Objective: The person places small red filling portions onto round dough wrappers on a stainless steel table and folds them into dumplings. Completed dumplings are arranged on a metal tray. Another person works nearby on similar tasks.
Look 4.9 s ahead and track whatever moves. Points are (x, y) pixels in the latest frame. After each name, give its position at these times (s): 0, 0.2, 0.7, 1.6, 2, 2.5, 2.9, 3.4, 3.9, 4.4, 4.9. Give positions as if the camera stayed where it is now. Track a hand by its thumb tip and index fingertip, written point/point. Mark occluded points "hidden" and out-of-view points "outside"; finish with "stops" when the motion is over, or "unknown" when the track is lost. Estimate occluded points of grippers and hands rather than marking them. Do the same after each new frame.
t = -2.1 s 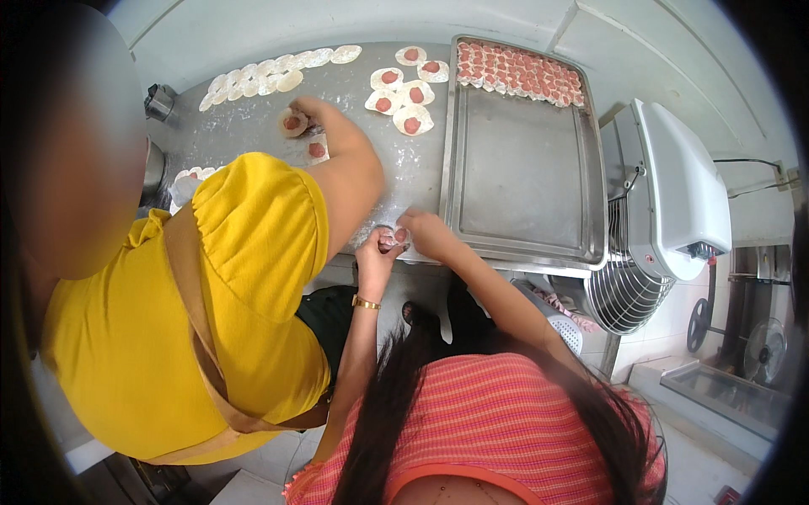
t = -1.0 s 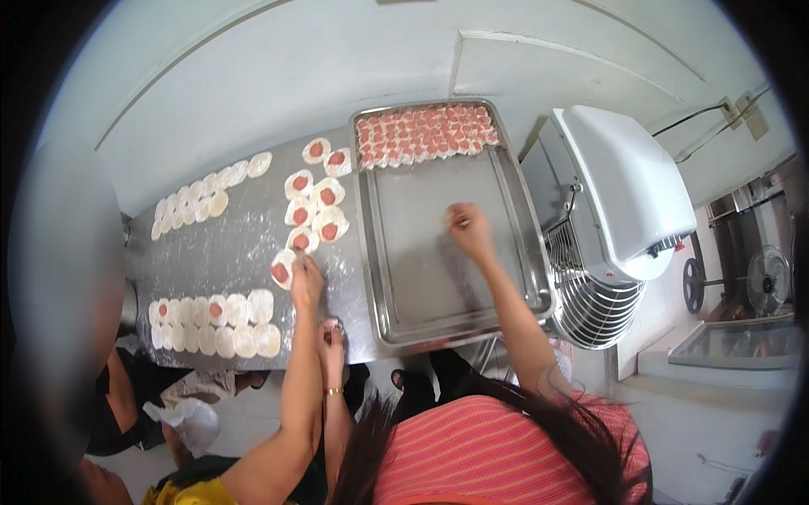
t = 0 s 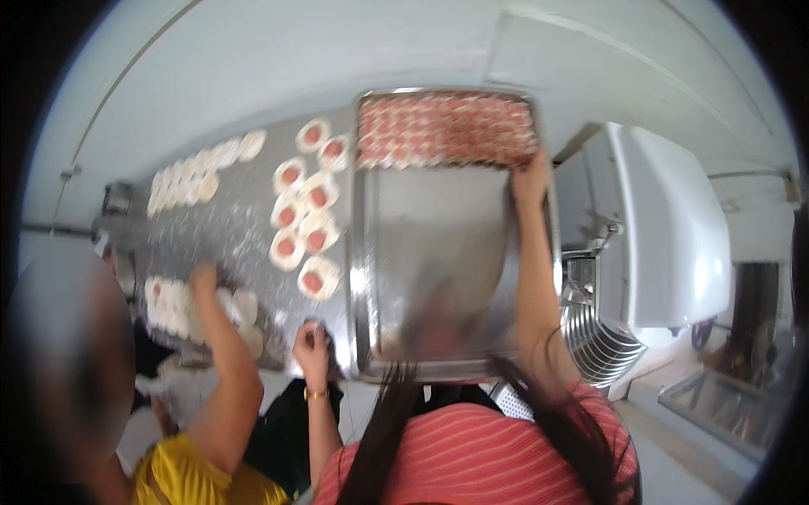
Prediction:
dumpling wrapper with red filling: (317, 279) (317, 279) (319, 278) (312, 351) (311, 356) (307, 369) (314, 363) (316, 366) (319, 363) (315, 367) (331, 363)
left hand: (319, 331)/(319, 327) (319, 323)/(317, 319) (321, 296)/(308, 295) (305, 356)/(302, 341) (318, 355)/(312, 342) (314, 360)/(308, 357) (325, 360)/(318, 351) (331, 359)/(318, 350) (338, 356)/(326, 351) (333, 358)/(324, 352) (327, 350)/(340, 341)
right hand: (521, 163)/(533, 149) (520, 162)/(537, 151) (527, 163)/(540, 150) (333, 335)/(333, 327) (333, 353)/(324, 337) (323, 363)/(320, 354) (335, 357)/(325, 343) (334, 348)/(331, 343) (333, 353)/(328, 347) (337, 354)/(322, 349) (345, 353)/(334, 343)

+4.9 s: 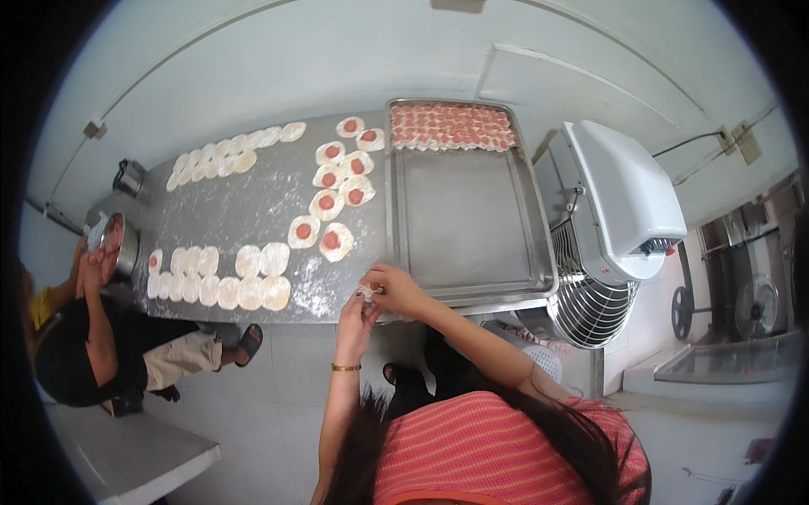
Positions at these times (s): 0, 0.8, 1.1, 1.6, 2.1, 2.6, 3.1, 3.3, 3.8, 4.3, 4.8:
dumpling wrapper with red filling: (368, 293) (510, 153) (510, 156) hidden hidden hidden hidden hidden hidden hidden hidden
dumpling wrapper with red filling: (334, 241) (334, 241) (334, 241) (334, 241) (334, 241) (334, 241) (334, 241) (334, 241) (335, 239) (353, 271) (371, 290)
left hand: (357, 294)/(368, 288) (424, 267)/(425, 258) (431, 262)/(430, 254) (431, 267)/(432, 257) (381, 256)/(369, 239) (430, 282)/(416, 269) (428, 277)/(416, 265) (371, 291)/(366, 285) (322, 262)/(313, 262) (335, 285)/(334, 275) (356, 307)/(357, 293)
right hand: (376, 294)/(366, 284) (512, 158)/(512, 145) (512, 165)/(514, 147) (509, 160)/(511, 139) (493, 167)/(491, 162) (495, 167)/(493, 161) (470, 166)/(468, 158) (467, 193)/(463, 188) (421, 270)/(409, 264) (366, 270)/(364, 263) (387, 290)/(381, 285)

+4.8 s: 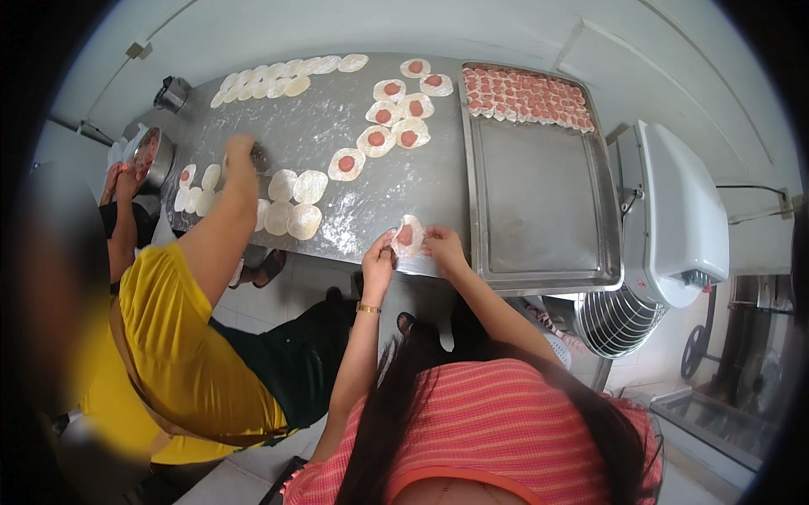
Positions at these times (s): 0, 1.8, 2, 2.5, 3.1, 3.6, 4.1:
dumpling wrapper with red filling: (407, 236) (416, 250) (419, 252) (417, 246) (413, 246) (482, 124) (476, 120)
left hand: (388, 250)/(392, 236) (418, 261)/(410, 251) (420, 261)/(408, 255) (421, 256)/(410, 246) (413, 255)/(409, 245) (405, 238)/(395, 230) (397, 207)/(383, 202)
right hand: (423, 240)/(419, 233) (421, 247)/(415, 234) (424, 246)/(421, 236) (431, 248)/(419, 238) (426, 250)/(414, 239) (482, 133)/(486, 122) (476, 129)/(483, 112)

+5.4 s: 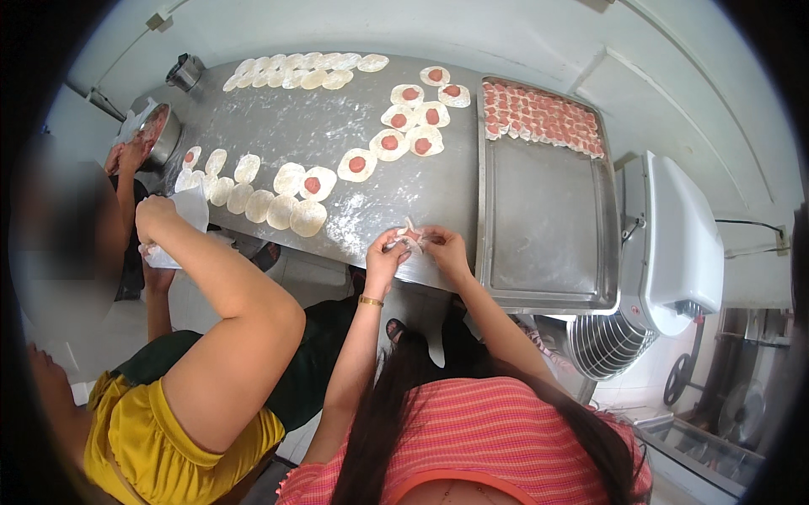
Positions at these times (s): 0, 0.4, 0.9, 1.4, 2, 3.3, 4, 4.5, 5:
dumpling wrapper with red filling: (410, 236) (413, 232) (418, 243) (418, 244) (414, 247) (506, 140) (504, 138) hidden hidden
dumpling wrapper with red filling: (356, 164) (356, 164) (356, 164) hidden hidden (358, 174) (397, 196) (411, 215) (410, 238)
left hand: (402, 241)/(401, 229) (407, 243)/(402, 235) (417, 251)/(409, 245) (425, 251)/(416, 246) (417, 255)/(410, 246) (350, 190)/(349, 191) (373, 206)/(382, 201) (391, 218)/(398, 210) (397, 248)/(399, 234)
right hand: (423, 242)/(419, 232) (427, 240)/(426, 230) (431, 243)/(428, 233) (429, 245)/(422, 236) (429, 246)/(416, 237) (506, 147)/(516, 135) (499, 144)/(513, 133) (428, 214)/(423, 210) (424, 245)/(421, 234)

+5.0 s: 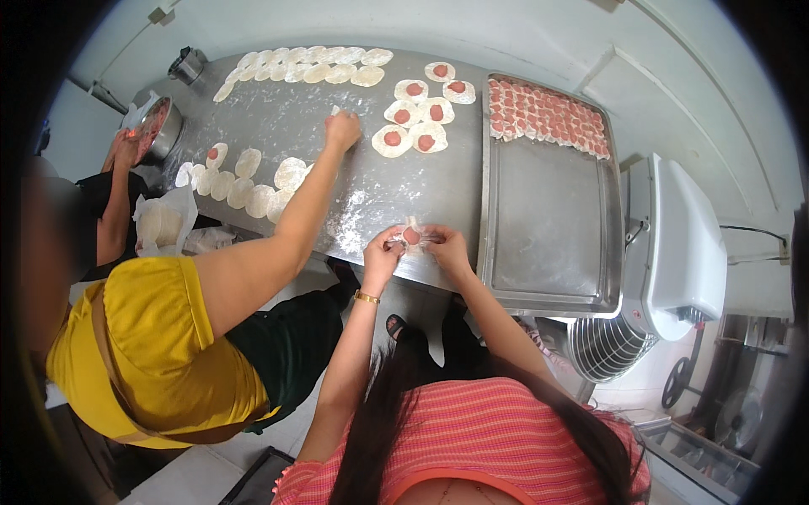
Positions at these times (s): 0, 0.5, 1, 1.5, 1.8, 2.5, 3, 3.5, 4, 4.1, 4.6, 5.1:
dumpling wrapper with red filling: (411, 236) (417, 235) (421, 245) (424, 245) (420, 242) (413, 247) (528, 150) (514, 143) (518, 141) (518, 141) hidden hidden
dumpling wrapper with red filling: (318, 178) (318, 178) (318, 178) (318, 178) (318, 178) (318, 178) (318, 178) (318, 178) (400, 179) (397, 188) (410, 212) (416, 239)
left hand: (398, 245)/(400, 231) (408, 242)/(403, 234) (418, 254)/(412, 247) (424, 254)/(418, 243) (429, 252)/(418, 244) (411, 253)/(411, 242) (413, 227)/(409, 226) (387, 201)/(376, 197) (390, 195)/(384, 193) (386, 198)/(383, 195) (391, 224)/(395, 208) (399, 252)/(400, 238)
right hand: (425, 243)/(422, 232) (433, 245)/(434, 227) (438, 243)/(429, 228) (436, 241)/(428, 229) (429, 243)/(423, 234) (431, 247)/(420, 235) (528, 153)/(536, 136) (514, 148)/(526, 128) (514, 141)/(526, 128) (516, 145)/(528, 128) (466, 184)/(472, 168) (430, 240)/(426, 233)

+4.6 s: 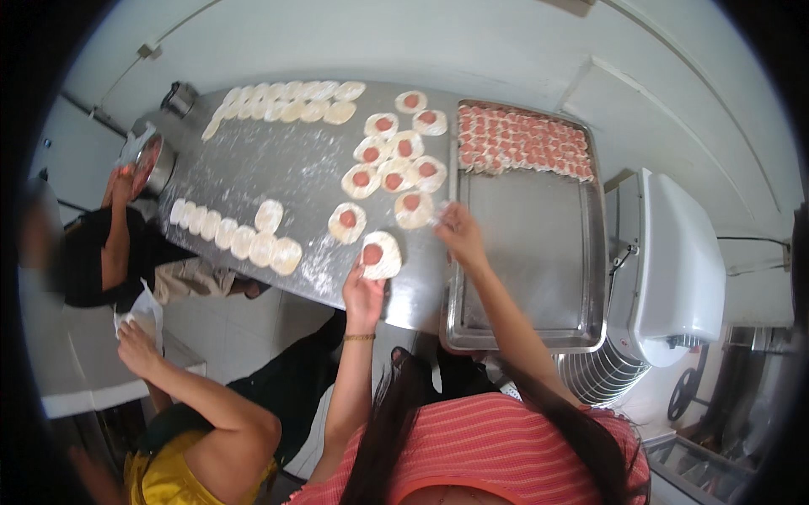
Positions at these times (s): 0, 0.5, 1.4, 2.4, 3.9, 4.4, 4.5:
dumpling wrapper with red filling: (377, 255) (387, 278) (394, 286) (397, 287) (515, 187) (511, 172) (510, 170)
left hand: (361, 265)/(366, 248) (375, 290)/(376, 275) (391, 296)/(386, 284) (402, 290)/(390, 283) (346, 238)/(334, 236) stops
right hand: (434, 222)/(441, 205) (404, 277)/(401, 270) (411, 285)/(408, 270) (409, 280)/(399, 273) (510, 196)/(516, 179) (511, 181)/(513, 167) (511, 176)/(516, 161)

